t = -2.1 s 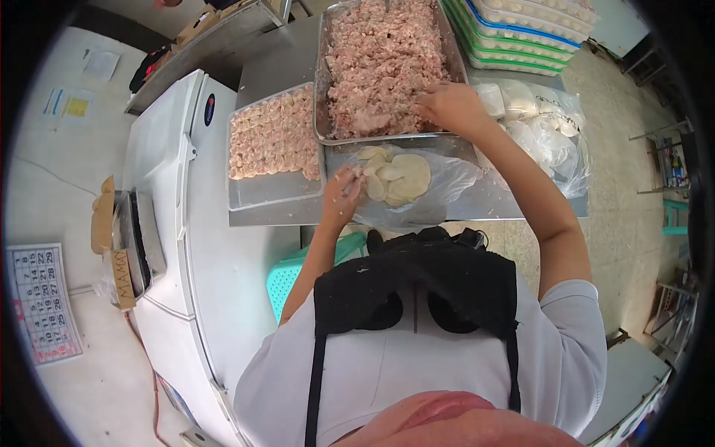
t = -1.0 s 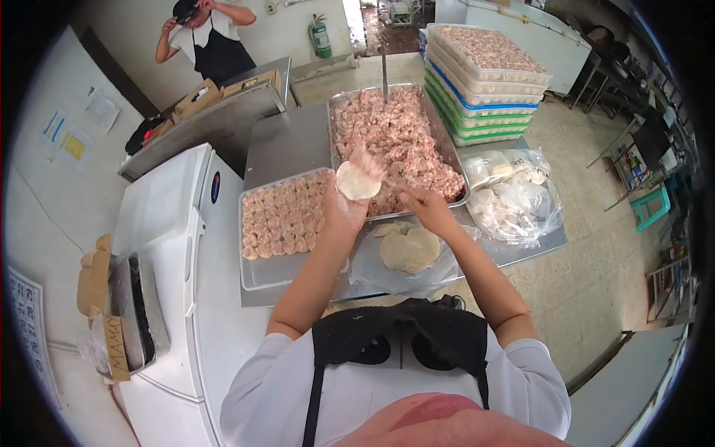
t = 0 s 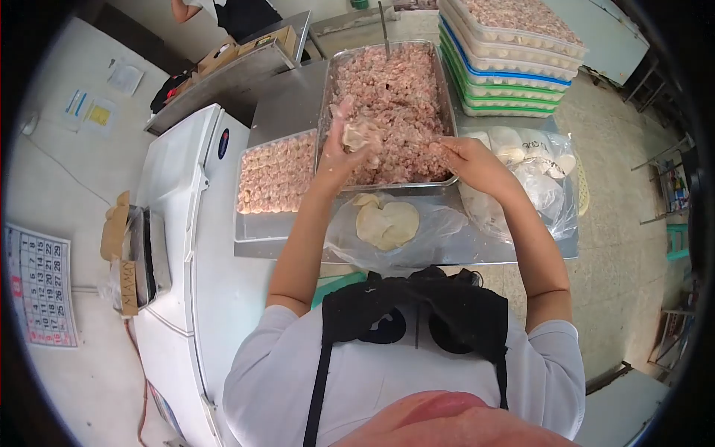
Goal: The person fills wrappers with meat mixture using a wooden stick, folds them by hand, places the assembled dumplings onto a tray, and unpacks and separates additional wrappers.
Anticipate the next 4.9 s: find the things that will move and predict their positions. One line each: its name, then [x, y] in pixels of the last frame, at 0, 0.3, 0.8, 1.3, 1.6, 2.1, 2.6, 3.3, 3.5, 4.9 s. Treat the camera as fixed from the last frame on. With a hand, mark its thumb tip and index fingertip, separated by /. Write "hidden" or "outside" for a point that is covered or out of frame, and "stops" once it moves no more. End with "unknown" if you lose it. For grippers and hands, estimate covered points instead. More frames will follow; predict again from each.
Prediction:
wooden stick: [411, 142] [402, 162] [419, 150] [411, 150] [424, 151] [387, 155] [385, 173] [396, 218] [403, 213] [344, 221]
dumpling wrapper: [357, 135] [368, 151] [364, 156] [364, 154] [359, 157] [353, 156] [254, 202] [312, 225] stops
left hand: [376, 141]/[361, 106] [385, 166]/[381, 136] [382, 168]/[377, 145] [375, 163]/[367, 148] [374, 166]/[367, 156] [368, 166]/[363, 153] [263, 215]/[256, 196] [308, 233]/[302, 197] [303, 233]/[299, 201] [261, 230]/[253, 204]
right hand: [435, 150]/[434, 151] [433, 175]/[425, 165] [451, 161]/[451, 153] [444, 160]/[440, 149] [453, 160]/[451, 152] [429, 168]/[425, 158] [405, 206]/[406, 196] [402, 260]/[405, 247] [412, 258]/[415, 246] [357, 239]/[361, 228]

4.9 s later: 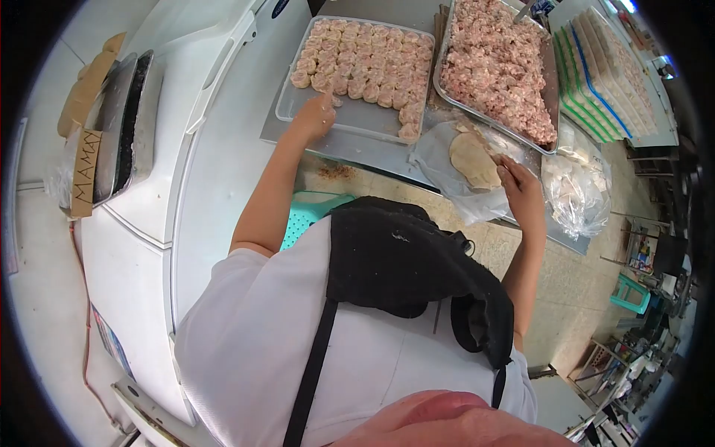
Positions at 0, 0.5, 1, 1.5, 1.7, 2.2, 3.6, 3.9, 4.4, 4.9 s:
wooden stick: [485, 144] [488, 141] [511, 141] [548, 147] [538, 128] [532, 129] [475, 105] [528, 88] [517, 97] [558, 113]
dumpling wrapper: hidden hidden hidden hidden hidden [491, 156] [473, 127] [498, 79] [509, 68] [541, 83]
left hand: [332, 112]/[333, 77] [318, 99]/[321, 65] [337, 99]/[339, 69] [385, 104]/[384, 80] [474, 156]/[474, 146] [486, 158]/[480, 152] [472, 114]/[473, 111] [495, 64]/[500, 62] [478, 31]/[509, 45] [556, 100]/[538, 58]
right hand: [500, 169]/[499, 159] [503, 175]/[504, 167] [521, 173]/[523, 164] [564, 147]/[566, 147] [546, 132]/[552, 136] [544, 133]/[547, 137] [496, 111]/[499, 119] [538, 99]/[525, 105] [550, 129]/[546, 117] [582, 133]/[574, 128]

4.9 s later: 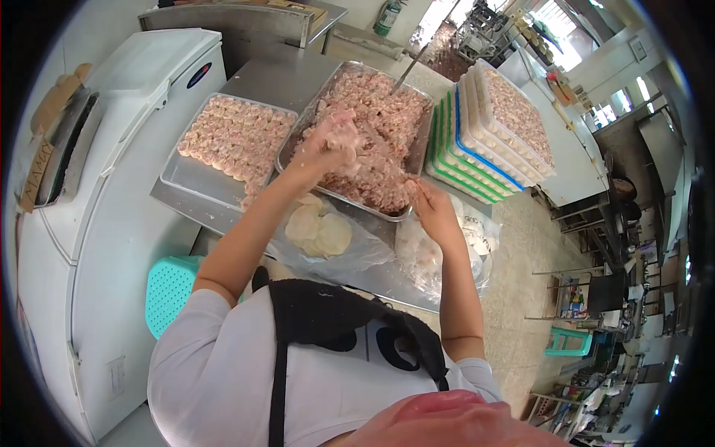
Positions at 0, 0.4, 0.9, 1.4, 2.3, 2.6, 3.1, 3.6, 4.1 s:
wooden stick: [393, 174] [383, 194] [388, 182] [402, 195] stops
flat metal spatula: [411, 67] [411, 67] [411, 67] [411, 67] [431, 113] [427, 142] [421, 158] [439, 155] hidden
dumpling wrapper: [344, 143] [362, 172] [336, 151] [313, 162] [304, 156] [309, 146] [360, 141] [346, 129] [345, 126]
left hand: [353, 157]/[351, 119] [367, 189]/[371, 164] [347, 165]/[341, 127] [321, 166]/[317, 153] [312, 160]/[306, 146] [324, 150]/[318, 141] [360, 149]/[363, 133] [356, 143]/[353, 126] [352, 143]/[355, 124]
right hand: [409, 188]/[406, 186] [404, 208]/[400, 199] [409, 197]/[410, 186] [419, 77]/[431, 70] [442, 116]/[434, 117] [423, 154]/[421, 154] [448, 167]/[435, 169] [440, 162]/[439, 164] [431, 166]/[439, 160]

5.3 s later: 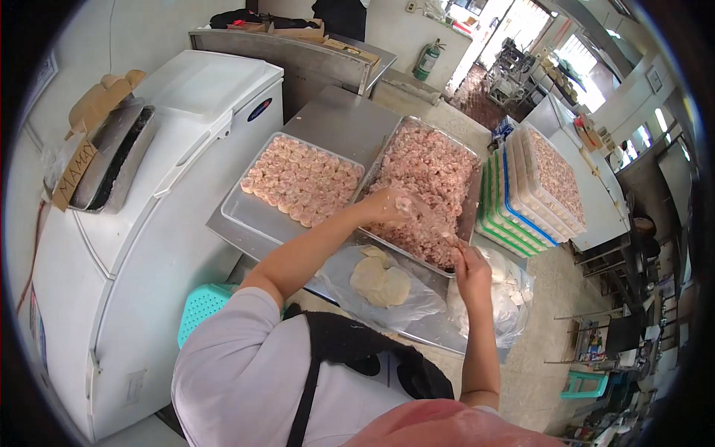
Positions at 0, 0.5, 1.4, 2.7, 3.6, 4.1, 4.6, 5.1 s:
wooden stick: [438, 229] [464, 224] [433, 248] [419, 284] [429, 300] [424, 291] [448, 270] [448, 250]
dumpling wrapper: [403, 205] [396, 200] [405, 223] [299, 233] [310, 233] stops
left hand: [409, 224]/[406, 205] [400, 219]/[411, 199] [410, 241]/[413, 214] [297, 243]/[300, 217] [288, 222]/[302, 198] [271, 213]/[281, 188] [253, 199]/[262, 173] [356, 272]/[364, 262]
right hand: [456, 254]/[457, 241] [470, 248]/[469, 246] [463, 270]/[460, 264] [409, 305]/[403, 297] [405, 334]/[402, 325] [401, 322]/[400, 312] [428, 307]/[424, 297] [465, 262]/[470, 266]

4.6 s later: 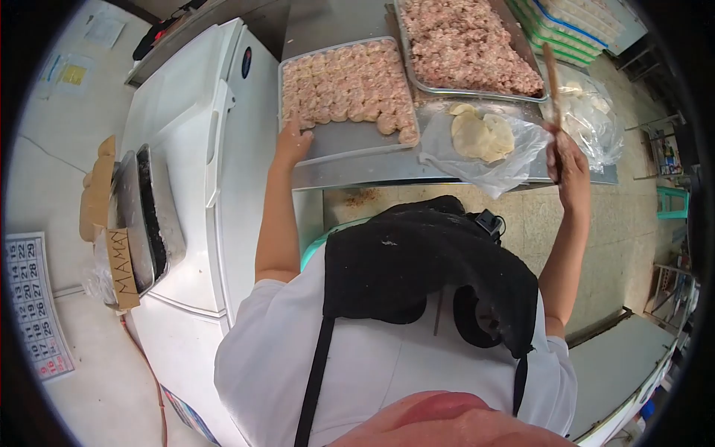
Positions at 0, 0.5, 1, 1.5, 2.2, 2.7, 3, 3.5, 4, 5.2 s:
wooden stick: [552, 89] [532, 74] [517, 87] [530, 89] [522, 87] [531, 50] [509, 60] [514, 61] [546, 71] [485, 74]
dumpling wrapper: hidden hidden [474, 128] [481, 125] [471, 126] [481, 53] [480, 37] [482, 48] [513, 58] [432, 69]
left hand: [305, 133]/[295, 104] [464, 133]/[465, 118] [474, 119]/[466, 106] [485, 123]/[476, 114] [464, 122]/[460, 116] [474, 35]/[476, 34] [435, 15]/[473, 18] [453, 22]/[474, 27] [531, 75]/[519, 46] [455, 86]/[438, 59]
right hand: [559, 134]/[546, 127] [552, 80]/[557, 83] [534, 91]/[536, 96] [546, 91]/[548, 92] [533, 88]/[538, 94] [542, 56]/[529, 64] [528, 79]/[524, 75] [548, 82]/[542, 75] [574, 89]/[562, 83] [525, 86]/[520, 76]

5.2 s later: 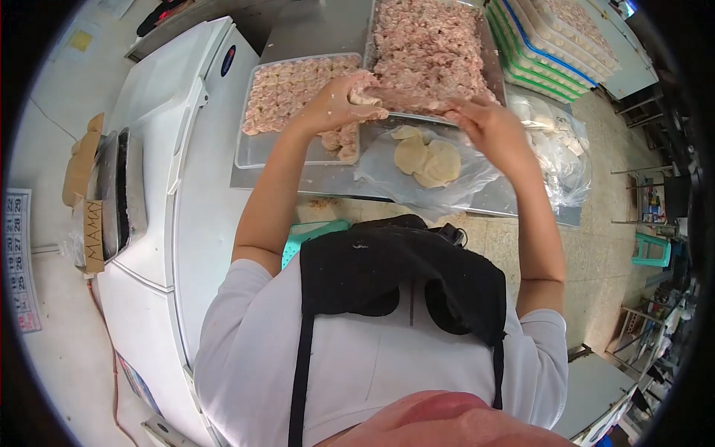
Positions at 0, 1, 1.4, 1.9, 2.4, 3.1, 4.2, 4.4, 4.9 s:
wooden stick: [413, 103] [474, 141] [486, 132] [485, 113] [495, 115] [491, 118] [490, 99] [503, 95] [458, 91]
dumpling wrapper: [363, 95] [324, 149] [331, 153] [331, 153] [331, 153] [331, 153] hidden hidden hidden
dumpling wrapper: hidden hidden hidden hidden [451, 159] [448, 160] [431, 119] [437, 107] [414, 84]
left hand: [381, 113]/[374, 85] [321, 154]/[325, 118] [316, 159]/[315, 125] [313, 144]/[308, 112] [320, 124]/[313, 95] [443, 153]/[443, 148] [436, 105]/[434, 102] [434, 88]/[439, 89] [377, 56]/[417, 58]
right hand: [454, 118]/[456, 106] [481, 185]/[481, 174] [498, 173]/[497, 164] [512, 143]/[506, 143] [509, 121]/[514, 123] [509, 119]/[511, 122] [498, 106]/[499, 105] [509, 104]/[505, 102] [490, 118]/[489, 110]

